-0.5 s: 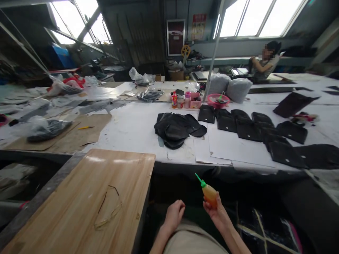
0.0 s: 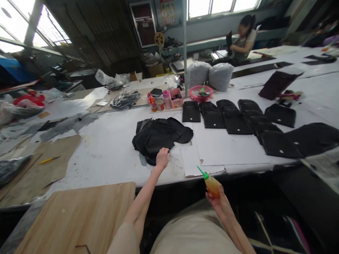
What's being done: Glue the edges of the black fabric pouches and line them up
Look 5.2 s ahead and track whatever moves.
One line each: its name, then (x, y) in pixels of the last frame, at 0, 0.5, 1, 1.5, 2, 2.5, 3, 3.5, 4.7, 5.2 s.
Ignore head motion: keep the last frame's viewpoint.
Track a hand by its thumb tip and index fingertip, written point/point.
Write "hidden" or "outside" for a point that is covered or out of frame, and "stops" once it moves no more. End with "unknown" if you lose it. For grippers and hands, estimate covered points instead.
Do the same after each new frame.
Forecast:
glue bottle with green nozzle: (213, 186) (233, 149) (233, 140) (227, 141) (231, 138) (242, 144) (238, 145) (241, 144) (239, 147) (233, 146)
black fabric pouch: hidden hidden hidden (169, 129) (188, 130) (208, 145) (209, 147) (212, 146) (214, 145) (211, 143)
left hand: (169, 155)/(170, 152) (187, 139)/(187, 139) (187, 144)/(187, 145) (178, 133)/(179, 133) (181, 126)/(182, 125) (217, 150)/(212, 145) (215, 157)/(215, 157) (198, 126)/(197, 127) (207, 143)/(206, 143) (202, 137)/(201, 139)
right hand: (219, 185)/(212, 184) (238, 147)/(232, 150) (238, 136)/(231, 140) (232, 138)/(226, 142) (236, 134)/(230, 139) (248, 141)/(240, 145) (243, 142)/(237, 146) (246, 141)/(240, 145) (244, 144)/(237, 147) (239, 143)/(233, 146)

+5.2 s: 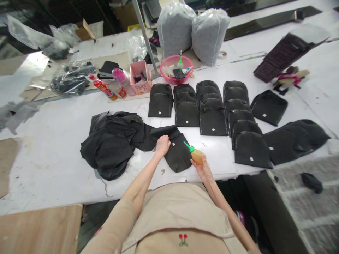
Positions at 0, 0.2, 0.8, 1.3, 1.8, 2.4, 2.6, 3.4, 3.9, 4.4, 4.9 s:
glue bottle with green nozzle: (198, 156) (196, 158) (197, 158) (218, 156) (205, 154) (198, 145) (196, 143) (194, 142) (194, 141) (196, 145) (198, 151)
black fabric pouch: (175, 150) (175, 148) (175, 148) (170, 160) (171, 160) (172, 155) stops
left hand: (168, 140)/(168, 140) (166, 141)/(168, 141) (168, 140)/(169, 141) (176, 146)/(174, 146) (176, 152)/(176, 146) (179, 153)/(177, 142) stops
right hand: (204, 155)/(199, 154) (201, 156)/(196, 155) (204, 157)/(199, 154) (225, 156)/(217, 153) (207, 154)/(208, 153) (195, 146)/(204, 142) (191, 144)/(200, 139) (189, 142)/(197, 137) (189, 142)/(197, 138) (192, 145)/(200, 142) (193, 152)/(201, 148)

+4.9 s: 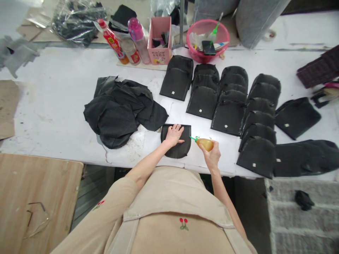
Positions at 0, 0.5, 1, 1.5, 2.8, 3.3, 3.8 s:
glue bottle with green nozzle: (205, 144) (205, 151) (205, 154) (204, 159) (205, 162) (207, 160) (211, 163)
left hand: (183, 140)/(183, 128) (183, 140)/(183, 128) (184, 149)/(187, 141) (184, 153)/(185, 148) (183, 152)/(186, 147) (187, 150)/(188, 145) (188, 150)/(188, 144)
right hand: (200, 144)/(209, 142) (202, 150)/(209, 148) (201, 153)/(210, 152) (200, 159)/(208, 157) (202, 165)/(209, 159) (204, 162)/(212, 159) (207, 164)/(216, 161)

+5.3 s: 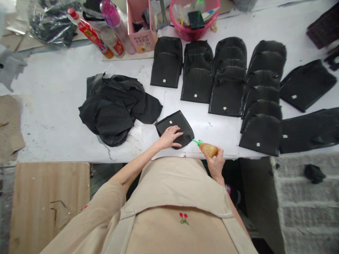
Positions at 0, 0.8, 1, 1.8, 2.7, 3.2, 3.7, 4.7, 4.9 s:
glue bottle with green nozzle: (208, 150) (206, 153) (206, 152) (206, 151) (203, 152) (201, 154) (200, 152) (214, 155) (211, 156)
right hand: (204, 151)/(214, 147) (201, 154)/(211, 150) (201, 154)/(211, 149) (201, 153)/(211, 148) (199, 155)/(208, 150) (197, 157)/(205, 150) (196, 155)/(203, 149) (211, 155)/(220, 154) (206, 157)/(216, 154)

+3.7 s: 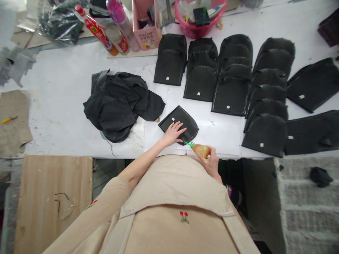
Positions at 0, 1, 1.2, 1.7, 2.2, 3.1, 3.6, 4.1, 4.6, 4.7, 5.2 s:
glue bottle with green nozzle: (201, 150) (216, 153) (213, 154) (209, 154) (212, 152) (209, 154) (206, 154) (197, 155) (190, 154) (189, 154) (183, 154)
left hand: (181, 142)/(186, 129) (189, 142)/(190, 125) (190, 141)/(191, 125) (191, 141)/(191, 125) (191, 140)/(189, 125) (189, 138)/(189, 125) (189, 137)/(190, 125) (186, 135)/(189, 125) (181, 132)/(187, 126) (181, 131)/(187, 126) (180, 130)/(186, 126)
right hand: (197, 153)/(205, 147) (212, 154)/(221, 153) (207, 155)/(218, 153) (204, 154)/(214, 151) (207, 153)/(218, 150) (204, 154)/(214, 152) (200, 155)/(210, 151) (192, 156)/(202, 152) (186, 155)/(196, 152) (184, 155)/(195, 152) (178, 154)/(188, 150)

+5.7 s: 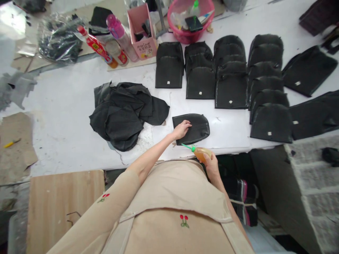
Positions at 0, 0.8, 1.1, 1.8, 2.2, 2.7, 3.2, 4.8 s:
glue bottle with green nozzle: (203, 155) (227, 144) (234, 141) (246, 140) (245, 139) (246, 140) (254, 149) (256, 157)
black fabric pouch: (192, 129) (195, 130) (196, 131) (200, 115) (203, 91) (206, 92) (234, 99) (234, 111)
left hand: (187, 129)/(192, 127) (182, 130)/(177, 132) (184, 132)/(178, 133) (194, 119)/(192, 109) (199, 95)/(198, 87) (202, 98)/(201, 89) (229, 102)/(230, 91) unknown
right hand: (204, 153)/(203, 151) (234, 142)/(228, 141) (243, 139)/(235, 139) (256, 139)/(246, 138) (254, 138)/(245, 138) (255, 139)/(246, 139) (265, 150)/(254, 148) (266, 158)/(254, 156)

